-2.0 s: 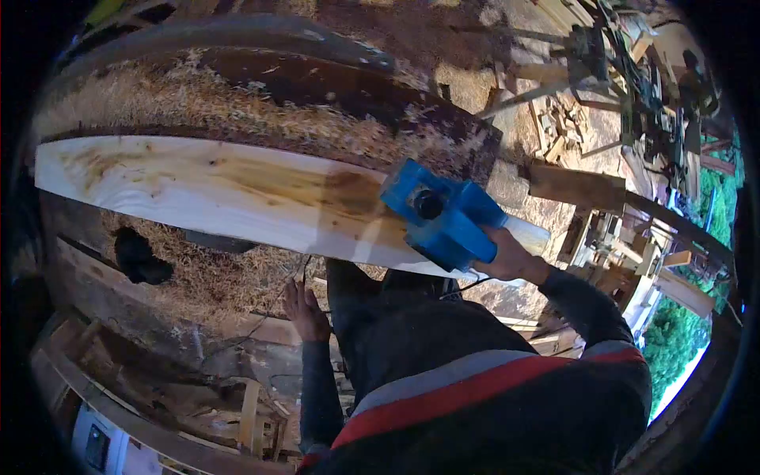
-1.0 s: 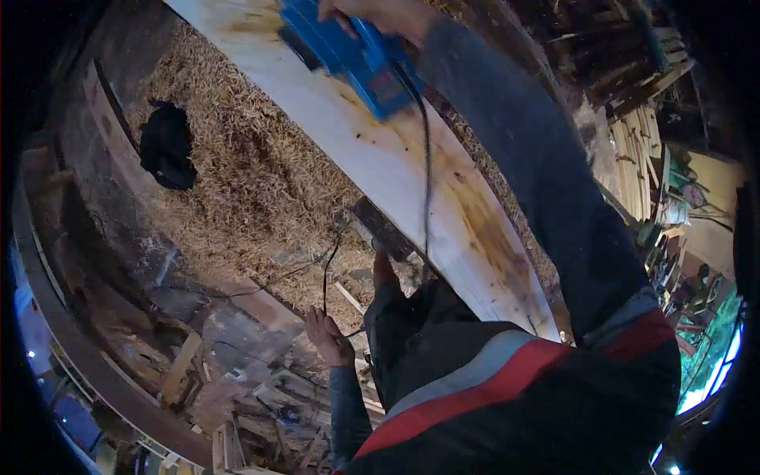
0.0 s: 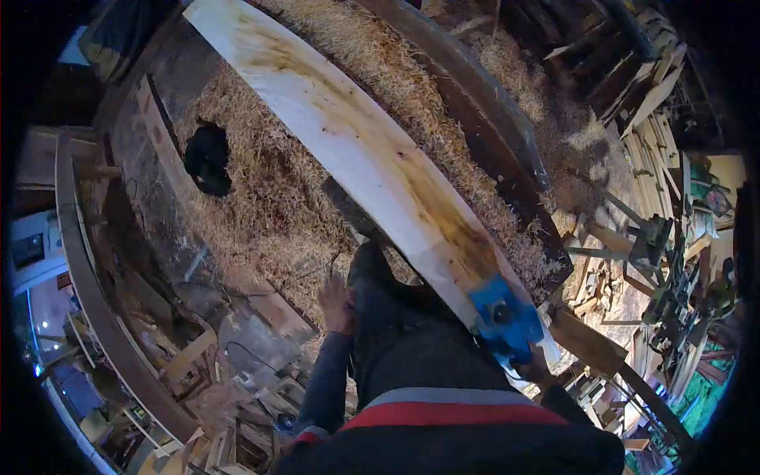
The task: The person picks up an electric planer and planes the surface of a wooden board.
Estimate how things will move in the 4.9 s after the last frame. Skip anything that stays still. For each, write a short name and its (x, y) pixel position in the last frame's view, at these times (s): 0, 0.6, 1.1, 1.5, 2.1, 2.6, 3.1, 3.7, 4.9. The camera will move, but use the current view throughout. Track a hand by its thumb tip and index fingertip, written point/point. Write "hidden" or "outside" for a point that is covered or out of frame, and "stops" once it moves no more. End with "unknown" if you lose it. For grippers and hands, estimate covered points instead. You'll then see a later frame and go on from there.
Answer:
blue electric planer: (507, 321) (389, 171) (260, 48) (270, 57) (489, 298) (402, 172) (280, 46) (392, 177) (249, 36)
black power cord: (332, 264) (304, 259) (281, 247) (311, 275) (319, 242) (301, 256) (301, 261) (306, 268) (299, 232)
left hand: (348, 291)/(340, 278) (300, 285)/(297, 283) (264, 270)/(268, 269) (297, 297)/(299, 298) (325, 269)/(319, 265) (297, 274)/(295, 276) (283, 283)/(287, 279) (298, 284)/(298, 290) (280, 252)/(282, 255)
right hand: (509, 364)/(513, 343) (392, 210)/(404, 185) (238, 37)/(245, 39) (256, 49)/(265, 51) (490, 336)/(497, 320) (403, 203)/(412, 186) (267, 24)/(268, 33) (400, 204)/(411, 186) (235, 26)/(237, 30)

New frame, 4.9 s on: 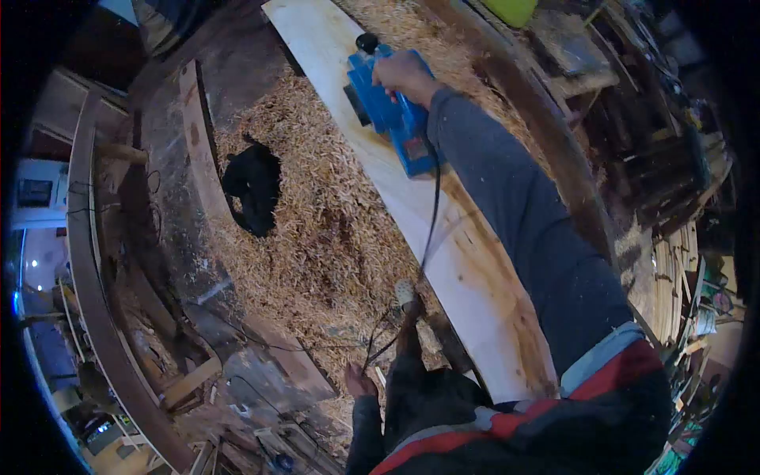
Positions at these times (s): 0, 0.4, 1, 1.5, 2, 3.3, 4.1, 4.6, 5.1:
blue electric planer: (389, 104) (372, 81) (520, 407) (514, 396) (382, 175) (376, 93) (527, 419) (494, 243) (438, 139)
black power cord: (378, 344) (363, 337) (370, 388) (355, 353) (312, 315) (311, 324) (373, 338) (356, 346) (338, 359)
left hand: (356, 364)/(353, 362) (360, 367)/(352, 362) (354, 403)/(351, 403) (359, 374)/(351, 367) (305, 325)/(309, 329) (292, 337)/(289, 334) (370, 368)/(365, 358) (354, 376)/(345, 374) (349, 388)/(345, 390)
right hand: (372, 76)/(372, 84) (355, 54)/(358, 60) (517, 425)/(527, 403) (507, 433)/(518, 412) (375, 207)/(389, 194) (370, 93)/(378, 99) (520, 454)/(533, 435) (486, 254)/(487, 247) (433, 132)/(436, 133)

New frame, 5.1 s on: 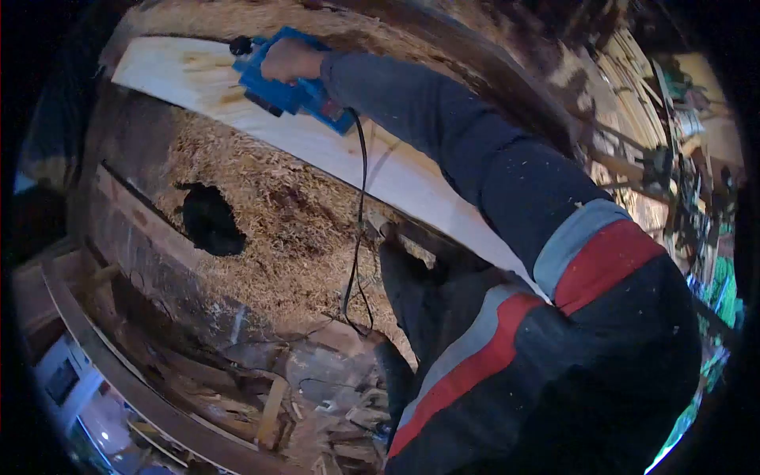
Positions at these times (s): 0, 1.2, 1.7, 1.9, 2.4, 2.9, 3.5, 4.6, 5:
blue electric planer: (289, 81) (575, 257) (451, 159) (396, 141) (573, 263) (606, 296) (565, 270) (595, 319) (574, 312)
black power cord: (348, 306) (424, 296) (443, 310) (432, 309) (461, 329) (488, 324) (477, 329) (512, 349) (511, 340)
left hand: (372, 326)/(371, 330) (436, 326)/(428, 326) (444, 339)/(439, 338) (440, 334)/(436, 333) (469, 349)/(464, 352) (508, 339)/(500, 343) (521, 334)/(516, 331) (540, 344)/(540, 349) (526, 343)/(528, 346)
right hand: (281, 79)/(284, 77) (584, 286)/(585, 266) (436, 154)/(438, 161) (376, 119)/(387, 126) (581, 273)/(575, 256) (613, 319)/(614, 305) (570, 272)/(572, 271) (599, 330)/(601, 324) (579, 314)/(582, 310)

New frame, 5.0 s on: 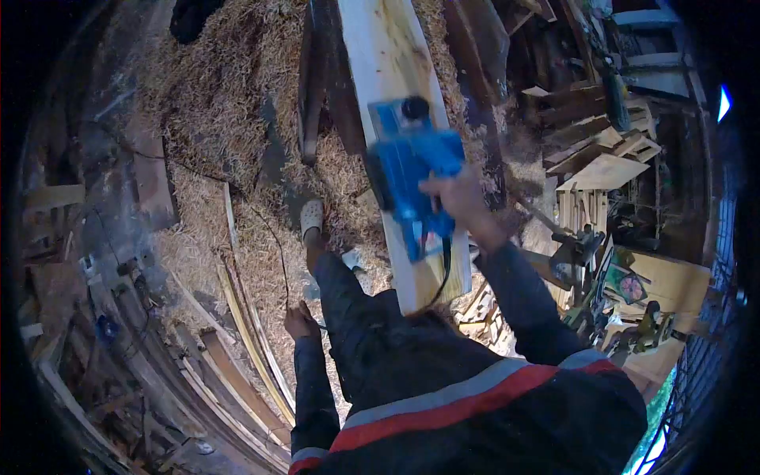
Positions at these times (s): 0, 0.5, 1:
blue electric planer: (416, 172) (401, 145) (388, 122)

